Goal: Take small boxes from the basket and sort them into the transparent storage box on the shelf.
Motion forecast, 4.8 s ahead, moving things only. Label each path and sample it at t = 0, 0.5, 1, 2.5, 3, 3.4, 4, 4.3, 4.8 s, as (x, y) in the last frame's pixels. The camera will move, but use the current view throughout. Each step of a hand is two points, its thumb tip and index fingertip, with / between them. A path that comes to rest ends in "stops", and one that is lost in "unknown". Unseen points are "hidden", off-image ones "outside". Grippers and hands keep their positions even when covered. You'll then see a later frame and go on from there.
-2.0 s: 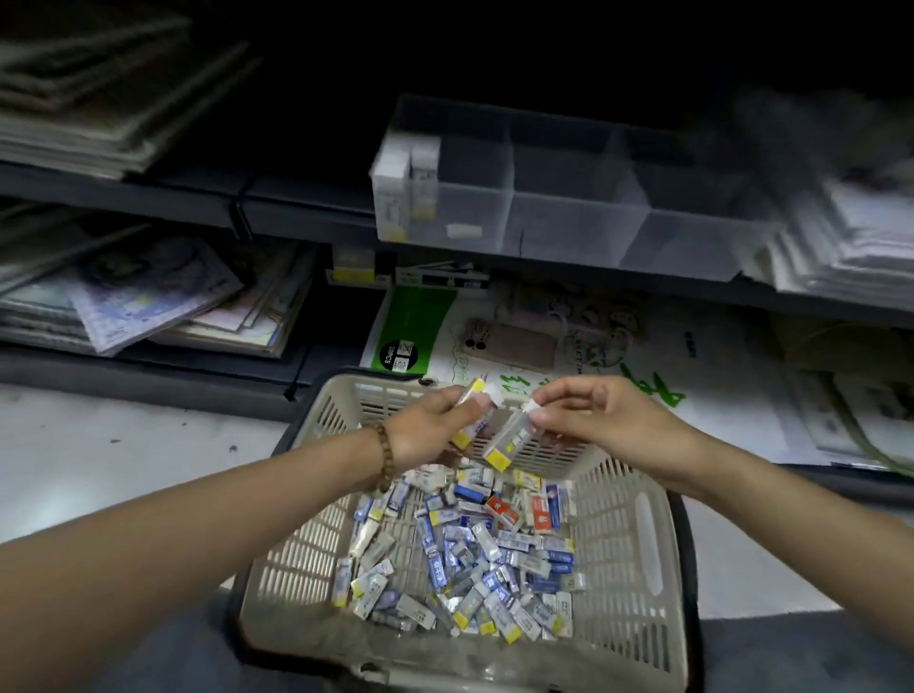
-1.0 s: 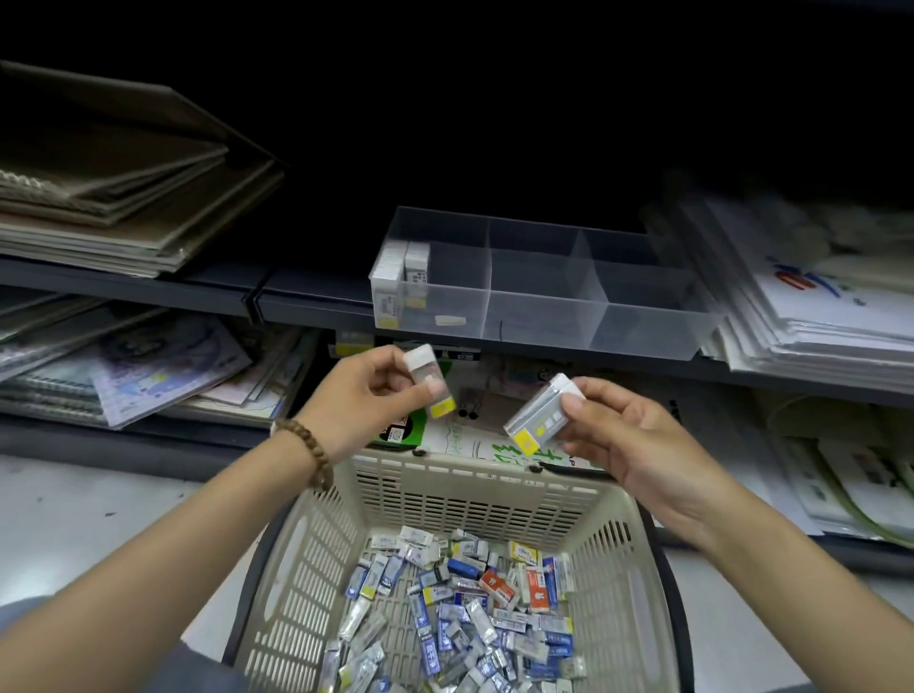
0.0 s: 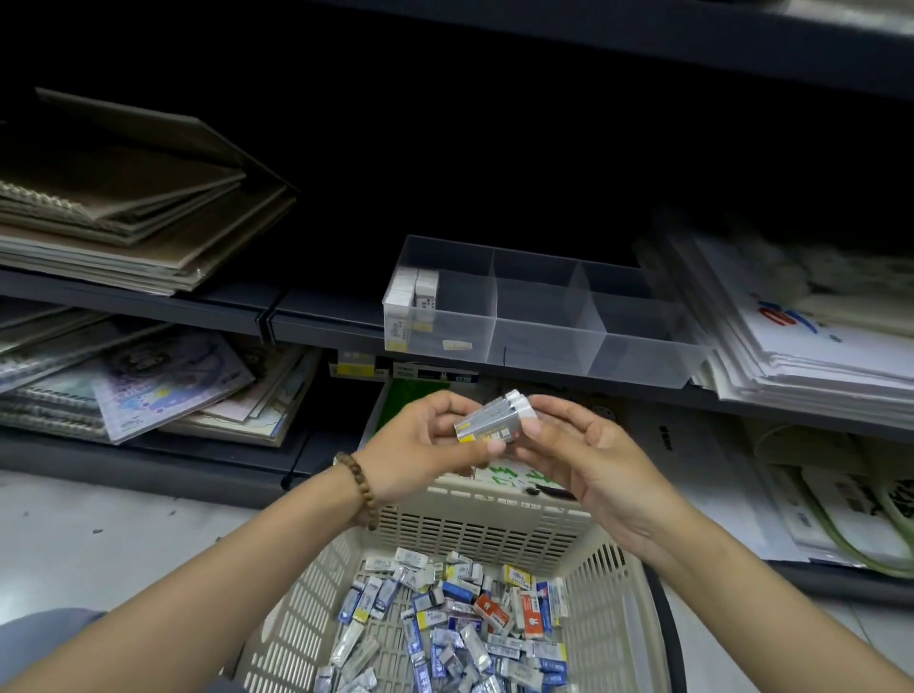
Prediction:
white and yellow eraser boxes: (494, 419) (442, 274) (437, 286) (428, 299) (418, 316) stops
left hand: (500, 449)/(492, 418) (439, 289)/(421, 258) (383, 281)/(400, 284) (411, 322)/(394, 285) (400, 553)/(390, 517) (420, 601)/(411, 599) (419, 659)/(418, 669) outside outside
right hand: (527, 425)/(518, 399) (457, 266)/(442, 264) (440, 274)/(443, 265) (424, 286)/(434, 289) (541, 543)/(541, 528) (510, 590)/(520, 571) (485, 641)/(506, 600) (495, 671)/outside outside

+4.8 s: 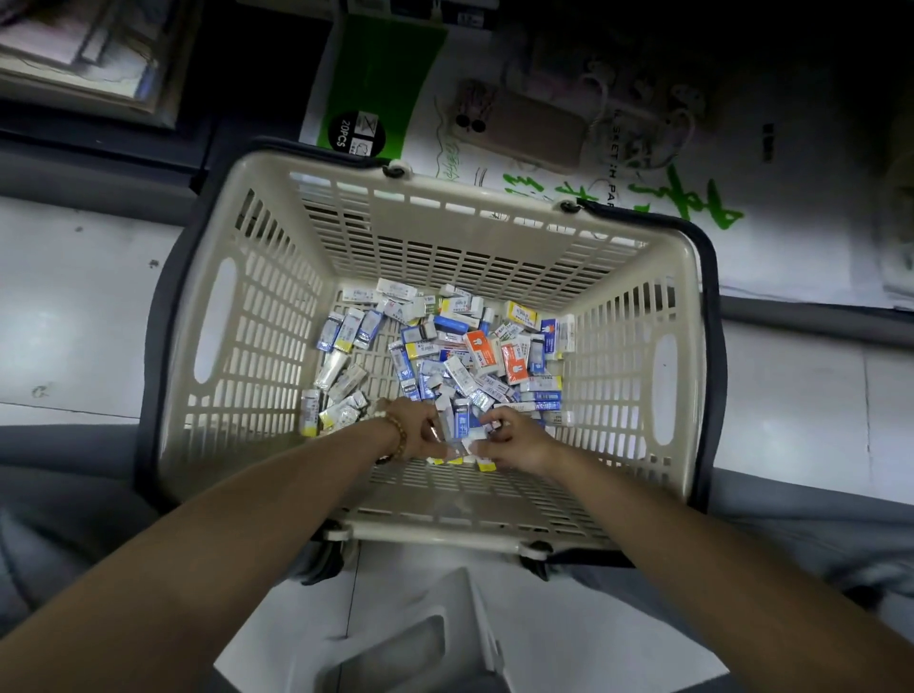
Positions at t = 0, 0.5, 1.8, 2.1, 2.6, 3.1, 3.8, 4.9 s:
white and yellow eraser boxes: (446, 436) (440, 406) (587, 57) outside (597, 101) (604, 51) hidden outside
left hand: (450, 449)/(439, 428) (452, 392)/(436, 420) outside/(624, 31) outside (675, 48)/(656, 69) (636, 148)/(655, 66) unknown
right hand: (470, 451)/(477, 429) (470, 411)/(474, 410) (705, 16)/outside outside/(658, 45) (672, 14)/(618, 22) outside unknown

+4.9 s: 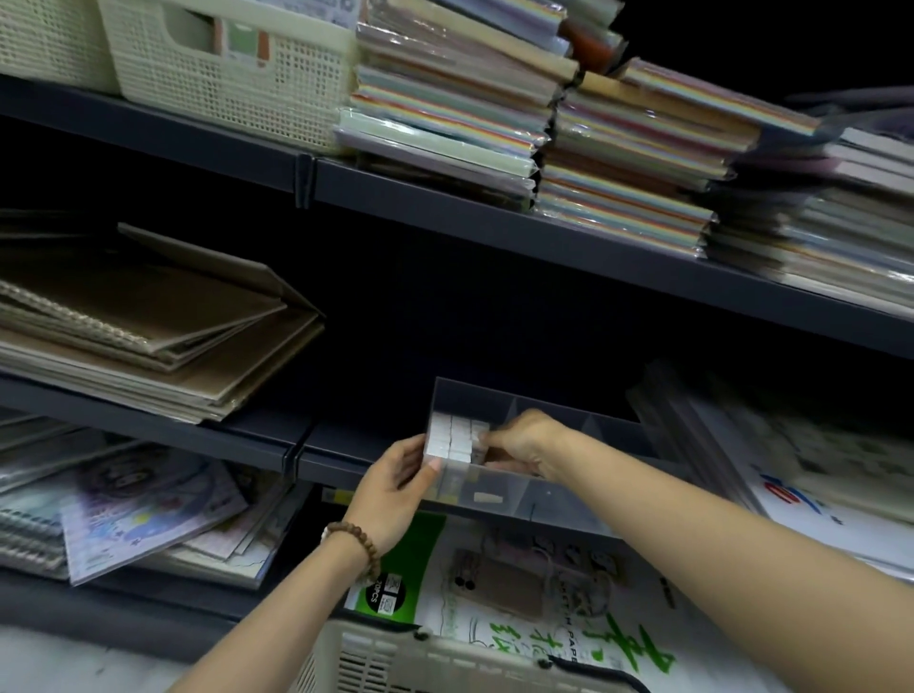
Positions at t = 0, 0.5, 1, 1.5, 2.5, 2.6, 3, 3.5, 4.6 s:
white and yellow eraser boxes: hidden hidden hidden hidden outside outside outside outside (552, 675)
left hand: (440, 460)/(430, 429) (436, 609)/(428, 552) outside outside outside outside outside outside (537, 644)/(523, 671)
right hand: (474, 439)/(485, 446) (540, 589)/(525, 569) outside outside outside outside outside outside (581, 641)/(548, 641)

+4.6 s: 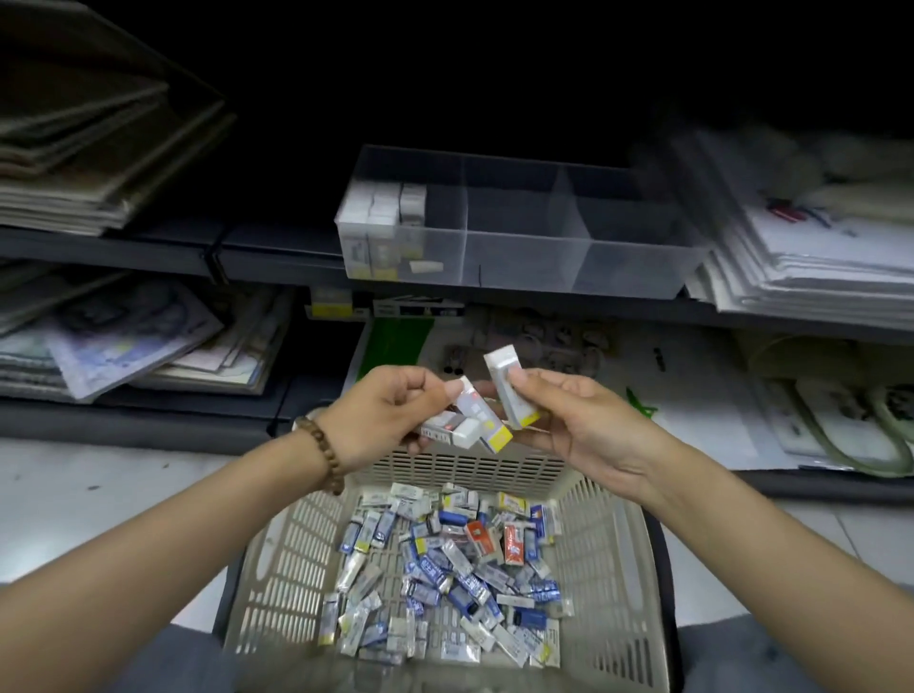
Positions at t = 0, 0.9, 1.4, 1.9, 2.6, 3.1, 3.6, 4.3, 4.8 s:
white and yellow eraser boxes: (483, 412) (486, 404) (479, 400) (455, 274) (422, 199) (409, 232) (373, 246) (393, 245) (393, 245)
left hand: (463, 386)/(457, 413) (458, 398)/(473, 398) (487, 425)/(477, 398) (448, 296)/(426, 220) (349, 206)/(350, 193) (357, 211)/(353, 195) (324, 214)/(313, 189) (341, 252)/(324, 207) (404, 509)/(391, 479)
right hand: (510, 380)/(482, 386) (504, 383)/(491, 359) (491, 391)/(481, 368) (472, 267)/(452, 257) (408, 181)/(426, 168) (395, 202)/(419, 202) (362, 222)/(385, 231) (401, 195)/(409, 185) (521, 521)/(520, 522)

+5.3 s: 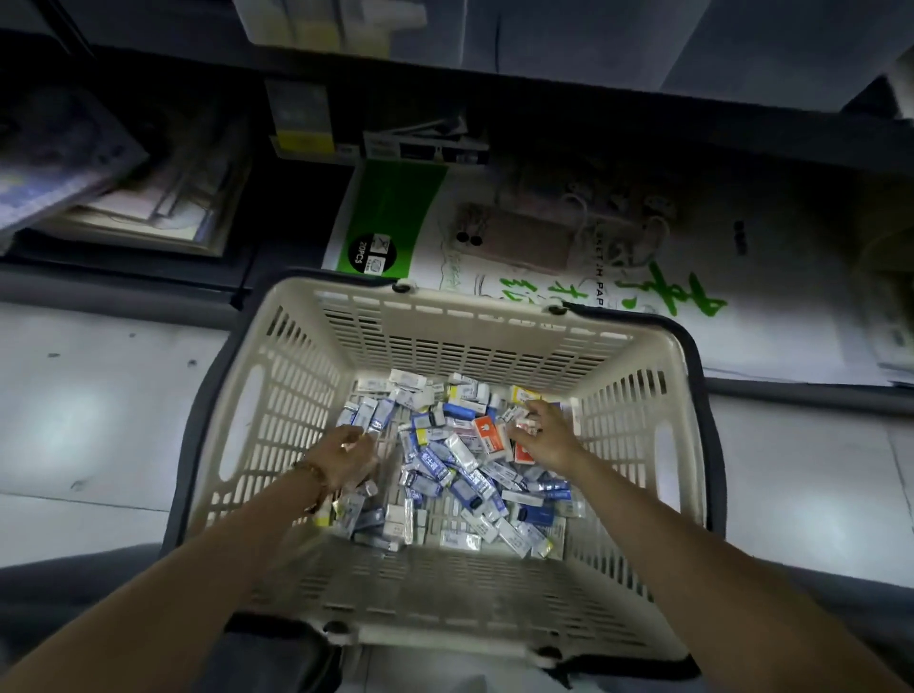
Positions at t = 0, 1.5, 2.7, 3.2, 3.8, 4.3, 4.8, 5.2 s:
white and yellow eraser boxes: hidden (196, 410) (179, 403) (293, 414) (185, 370) (179, 359) (174, 377) (155, 388)
left hand: (374, 434)/(363, 440) (224, 410)/(234, 404) (205, 386)/(220, 392) (287, 400)/(312, 405) (211, 387)/(221, 367) (204, 370)/(217, 351) (185, 374)/(214, 360) (165, 380)/(194, 367)
right hand: (505, 425)/(522, 403) (339, 472)/(352, 434) (320, 512)/(329, 482) (397, 394)/(390, 400) (361, 423)/(378, 401) (352, 428)/(367, 407) (371, 432)/(381, 415) (336, 452)/(366, 422)

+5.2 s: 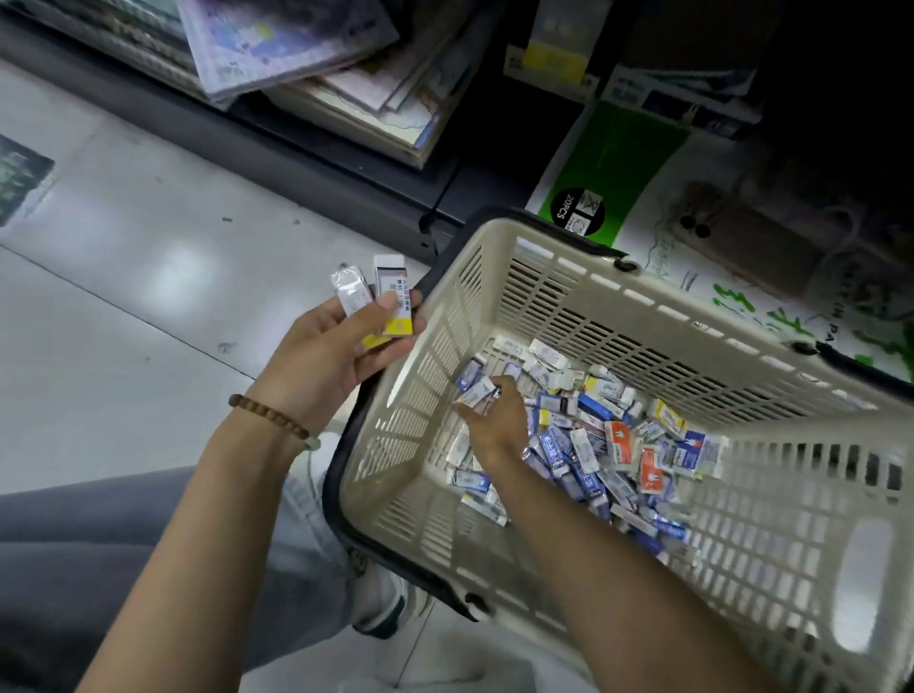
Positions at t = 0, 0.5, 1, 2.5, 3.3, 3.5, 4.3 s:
white and yellow eraser boxes: (376, 299) (429, 305) outside hidden outside outside outside
left hand: (390, 295)/(411, 288) (445, 308)/(458, 298) outside unknown
right hand: (457, 401)/(490, 381) (519, 372)/(530, 364) outside unknown

